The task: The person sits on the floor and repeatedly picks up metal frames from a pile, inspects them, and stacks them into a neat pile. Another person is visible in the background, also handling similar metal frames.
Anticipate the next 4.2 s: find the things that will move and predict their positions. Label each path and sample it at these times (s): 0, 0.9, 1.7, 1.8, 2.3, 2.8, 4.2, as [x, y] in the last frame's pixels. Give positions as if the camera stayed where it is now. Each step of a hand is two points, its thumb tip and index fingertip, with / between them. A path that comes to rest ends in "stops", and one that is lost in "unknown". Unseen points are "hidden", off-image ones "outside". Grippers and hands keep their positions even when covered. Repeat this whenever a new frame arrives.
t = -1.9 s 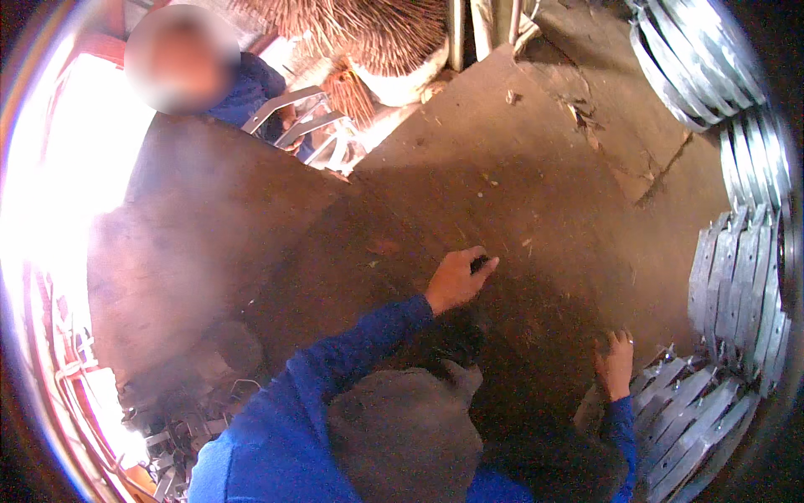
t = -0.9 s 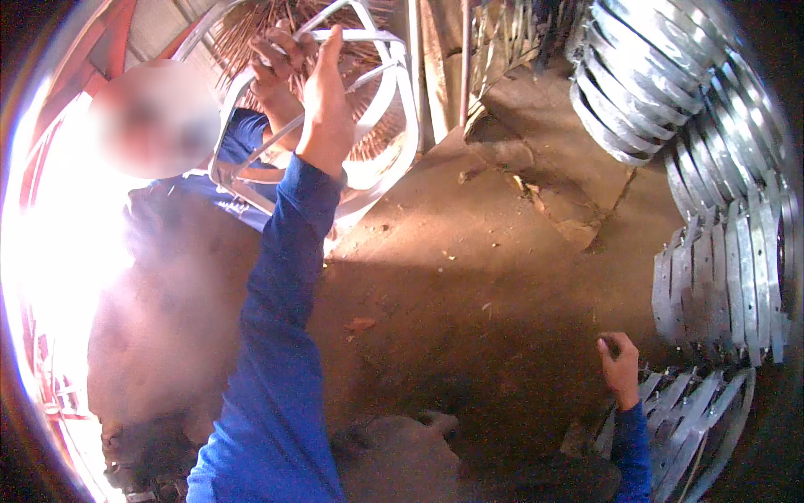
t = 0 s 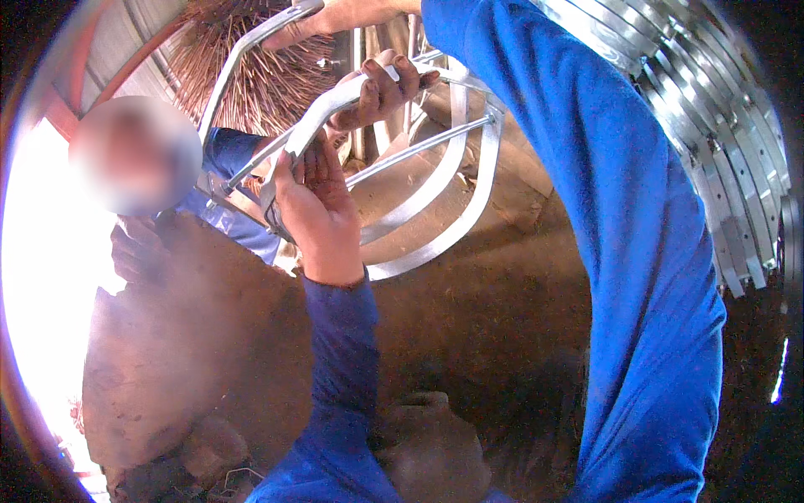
D-shaped metal frame with crossbar: [377, 170] [398, 312] [353, 276] [357, 279] [391, 280] [397, 275] [667, 368]
D-shaped metal frame with crossbar: [333, 113] [528, 111] [525, 229] [524, 233] [534, 233] stops
left hand: [281, 155]/[298, 138] [301, 273]/[325, 263] [267, 174]/[278, 186] [254, 201]/[253, 218] [260, 219]/[253, 208] [300, 185]/[289, 161] [702, 327]/[694, 318]
right hand: [300, 36]/[317, 17] [545, 48]/[592, 73] [511, 299]/[521, 291] [499, 300]/[509, 293] [413, 289]/[433, 284] [475, 277]/[479, 284] [741, 361]/[745, 357]

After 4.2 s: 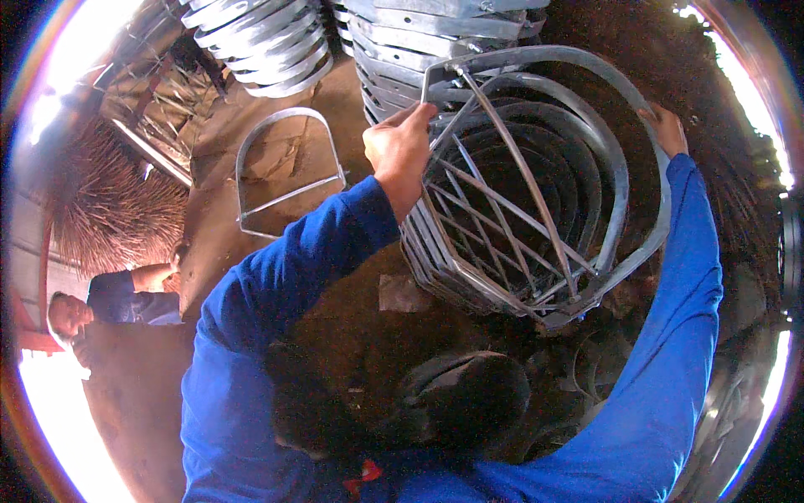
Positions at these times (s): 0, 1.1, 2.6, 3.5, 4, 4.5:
D-shaped metal frame with crossbar: [540, 182] [516, 199] [533, 184] stops
D-shaped metal frame with crossbar: [289, 174] [289, 174] [291, 183] [232, 256] [220, 219] [465, 189]
left hand: [430, 112]/[422, 114] [435, 160]/[421, 148] [281, 212]/[278, 209] [209, 275]/[207, 274] [175, 265]/[167, 258] [377, 148]/[404, 141]
right hand: [645, 110]/[652, 104] [571, 236]/[578, 219] [452, 424]/[465, 423] [263, 276]/[275, 263] [245, 295]/[255, 280] [529, 315]/[562, 310]

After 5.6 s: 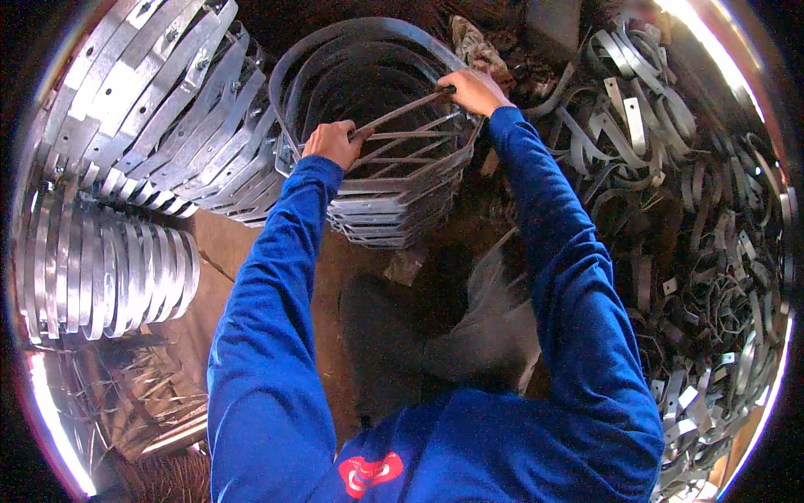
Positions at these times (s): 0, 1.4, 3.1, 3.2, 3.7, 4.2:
D-shaped metal frame with crossbar: [374, 108] [248, 327] stops
left hand: [371, 132]/[353, 132] [295, 407]/[281, 400] outside outside stops
right hand: [454, 94]/[442, 83] [343, 146]/[346, 115] [337, 170]/[345, 143] [333, 173]/[341, 146] [328, 167]/[338, 137] [327, 167]/[340, 135]

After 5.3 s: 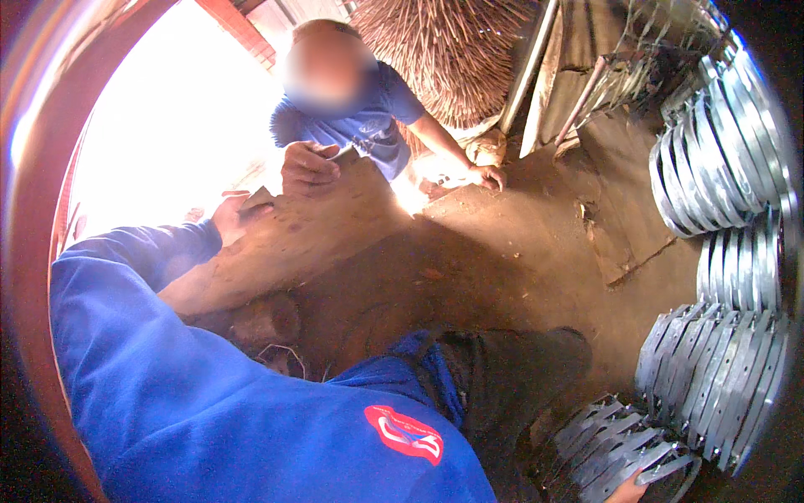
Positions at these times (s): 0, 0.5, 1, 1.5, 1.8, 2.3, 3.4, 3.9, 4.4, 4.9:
left hand: [268, 210]/[265, 204] [261, 213]/[257, 201] [265, 213]/[266, 205] [277, 220]/[269, 202] [271, 219]/[267, 202] [273, 217]/[267, 207] [270, 221]/[264, 213] [267, 217]/[267, 208] [334, 176]/[339, 176] [366, 177]/[368, 176]
right hand: [641, 468]/[643, 483] [639, 469]/[638, 483] [652, 461]/[653, 477] [668, 462]/[669, 476] [655, 469]/[651, 484] [646, 466]/[641, 481] [644, 467]/[641, 483] [632, 474]/[632, 490] [633, 467]/[635, 479] [624, 473]/[629, 483]

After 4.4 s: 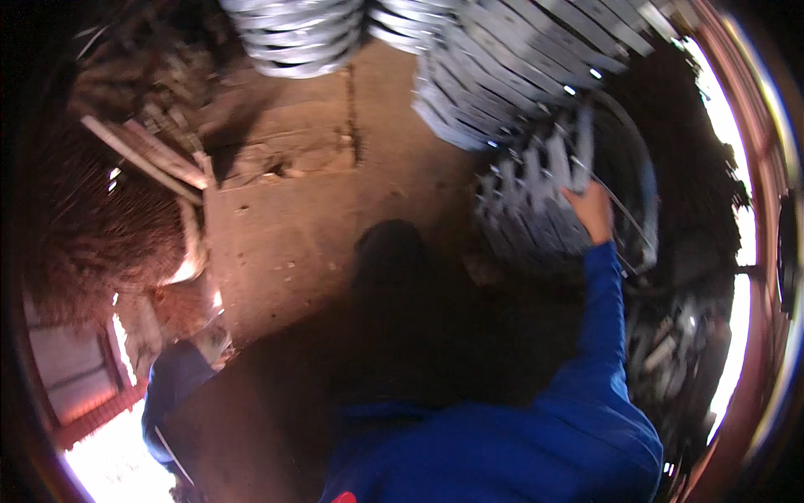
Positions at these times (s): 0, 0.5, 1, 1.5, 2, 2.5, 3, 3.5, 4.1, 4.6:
D-shaped metal frame with crossbar: hidden hidden hidden hidden hidden [123, 330] [118, 310] [196, 260] [253, 246] [301, 229]
D-shaped metal frame with crossbar: hidden hidden hidden hidden hidden [131, 333] [127, 312] [217, 268] [285, 255] [319, 237]
left hand: [181, 428]/[182, 421] [183, 403]/[183, 397] [190, 472]/[188, 467] [204, 490]/[201, 486] [161, 472]/[154, 471] [76, 297]/[89, 293] [76, 356]/[60, 347] [146, 274]/[113, 250] [255, 231]/[213, 198] [309, 229]/[273, 196]
right hand: [567, 193]/[584, 190] [569, 205]/[585, 199] [581, 198]/[596, 192] [576, 193]/[590, 187] [573, 193]/[586, 188] [570, 192]/[584, 186] [571, 193]/[586, 191] [568, 192]/[586, 193] [570, 194]/[590, 197] [480, 230]/[489, 219]

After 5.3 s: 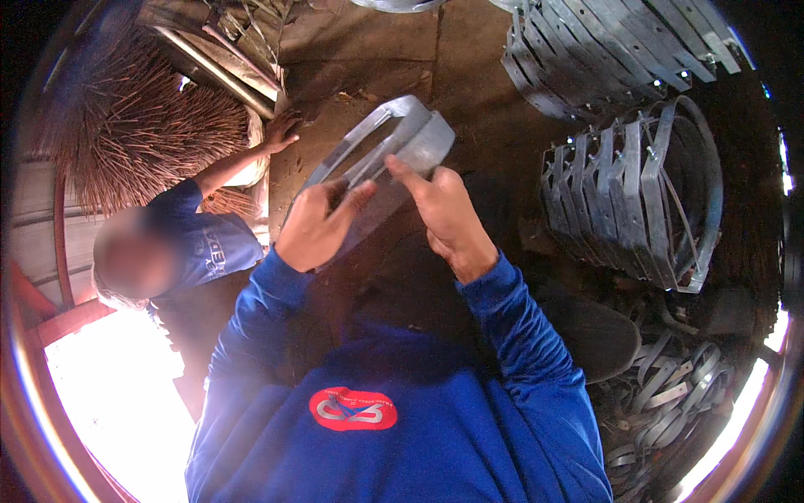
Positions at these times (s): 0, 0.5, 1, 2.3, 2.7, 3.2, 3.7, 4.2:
D-shaped metal frame with crossbar: [354, 170] [314, 144] [270, 138] [284, 191] [519, 53] [699, 207] [707, 210] [692, 199]
D-shaped metal frame with crossbar: [383, 186] [379, 160] [432, 152] [481, 172] stops
left hand: [370, 194]/[352, 201] [279, 121]/[278, 140] [209, 120]/[218, 135] [144, 174]/[140, 132] outside [522, 54]/[525, 41] [680, 109]/[657, 80] [682, 113]/[659, 87]
right hand: [393, 161]/[389, 167] [378, 76]/[385, 93] [491, 85]/[504, 90] [435, 194]/[466, 123] [567, 292]/[575, 259] [689, 346]/[685, 353] [724, 297]/[715, 300] [707, 277]/[704, 283]

